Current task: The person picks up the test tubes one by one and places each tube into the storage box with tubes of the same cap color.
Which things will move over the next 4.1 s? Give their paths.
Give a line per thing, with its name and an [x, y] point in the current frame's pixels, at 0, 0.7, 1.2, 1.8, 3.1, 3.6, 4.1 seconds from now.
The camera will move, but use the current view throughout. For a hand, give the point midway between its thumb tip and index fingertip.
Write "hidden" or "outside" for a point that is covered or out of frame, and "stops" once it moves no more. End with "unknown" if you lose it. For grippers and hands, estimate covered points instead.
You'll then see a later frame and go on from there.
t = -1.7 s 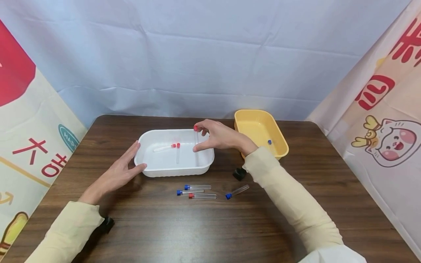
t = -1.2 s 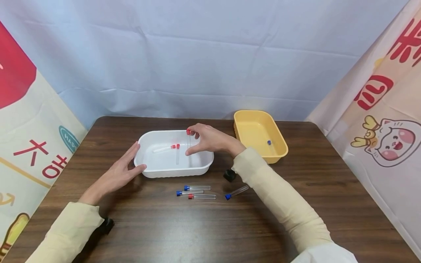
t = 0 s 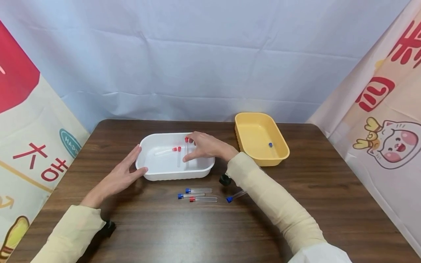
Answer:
red-capped test tube: [186, 148] [186, 158] stops
right hand: [189, 150] [190, 148] [195, 146] [205, 151] [216, 187] [216, 195] [213, 199]

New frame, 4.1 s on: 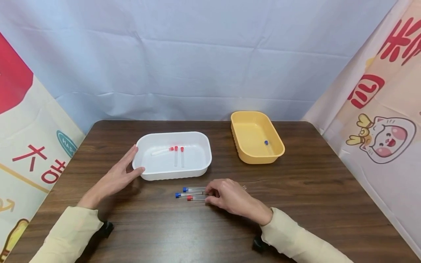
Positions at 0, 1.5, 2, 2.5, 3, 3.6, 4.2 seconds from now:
red-capped test tube: [200, 198] [204, 209] [207, 215] [207, 218] stops
right hand: [210, 197] [210, 214] [210, 215] [210, 214] [212, 217] [211, 219] [211, 220]

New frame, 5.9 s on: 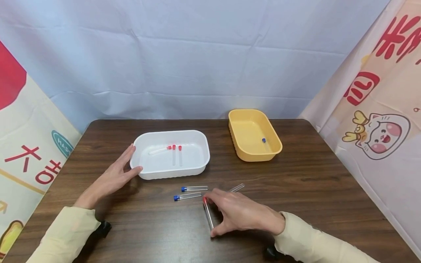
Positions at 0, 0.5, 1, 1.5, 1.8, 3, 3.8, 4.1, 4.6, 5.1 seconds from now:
red-capped test tube: [209, 215] [210, 196] [207, 175] [204, 160] [201, 153] [188, 144] [186, 148] [186, 149] [187, 153] [186, 153]
right hand: [212, 216] [213, 196] [211, 175] [208, 160] [205, 154] [192, 145] [190, 149] [190, 150] [191, 151] [191, 147]

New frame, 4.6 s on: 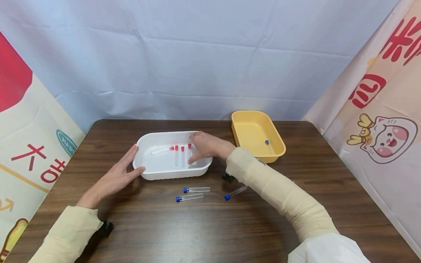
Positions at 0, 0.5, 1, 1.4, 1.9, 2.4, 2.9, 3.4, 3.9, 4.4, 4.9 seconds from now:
right hand: [194, 151] [193, 147] [203, 141] [214, 139] [229, 140] [246, 145] [261, 145] [280, 144] [289, 146] stops

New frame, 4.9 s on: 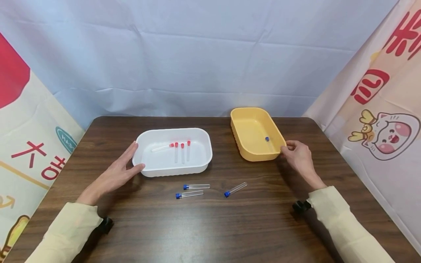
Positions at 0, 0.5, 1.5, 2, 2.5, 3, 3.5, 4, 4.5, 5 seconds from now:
yellow storage box: [258, 134] [257, 137] [259, 147] [263, 152] stops
right hand: [289, 144] [291, 145] [297, 141] [296, 138] [292, 135] [291, 133] [295, 134] [299, 143] [302, 154] [299, 158]

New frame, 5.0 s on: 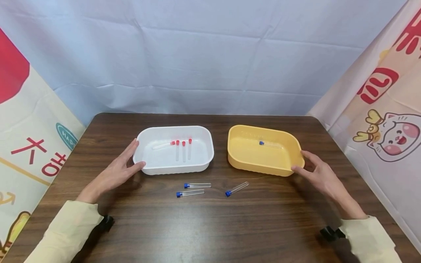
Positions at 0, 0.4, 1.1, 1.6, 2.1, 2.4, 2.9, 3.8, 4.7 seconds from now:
yellow storage box: [266, 150] [264, 150] [259, 147] [258, 147] stops
right hand: [302, 159] [301, 157] [296, 151] [295, 151] stops

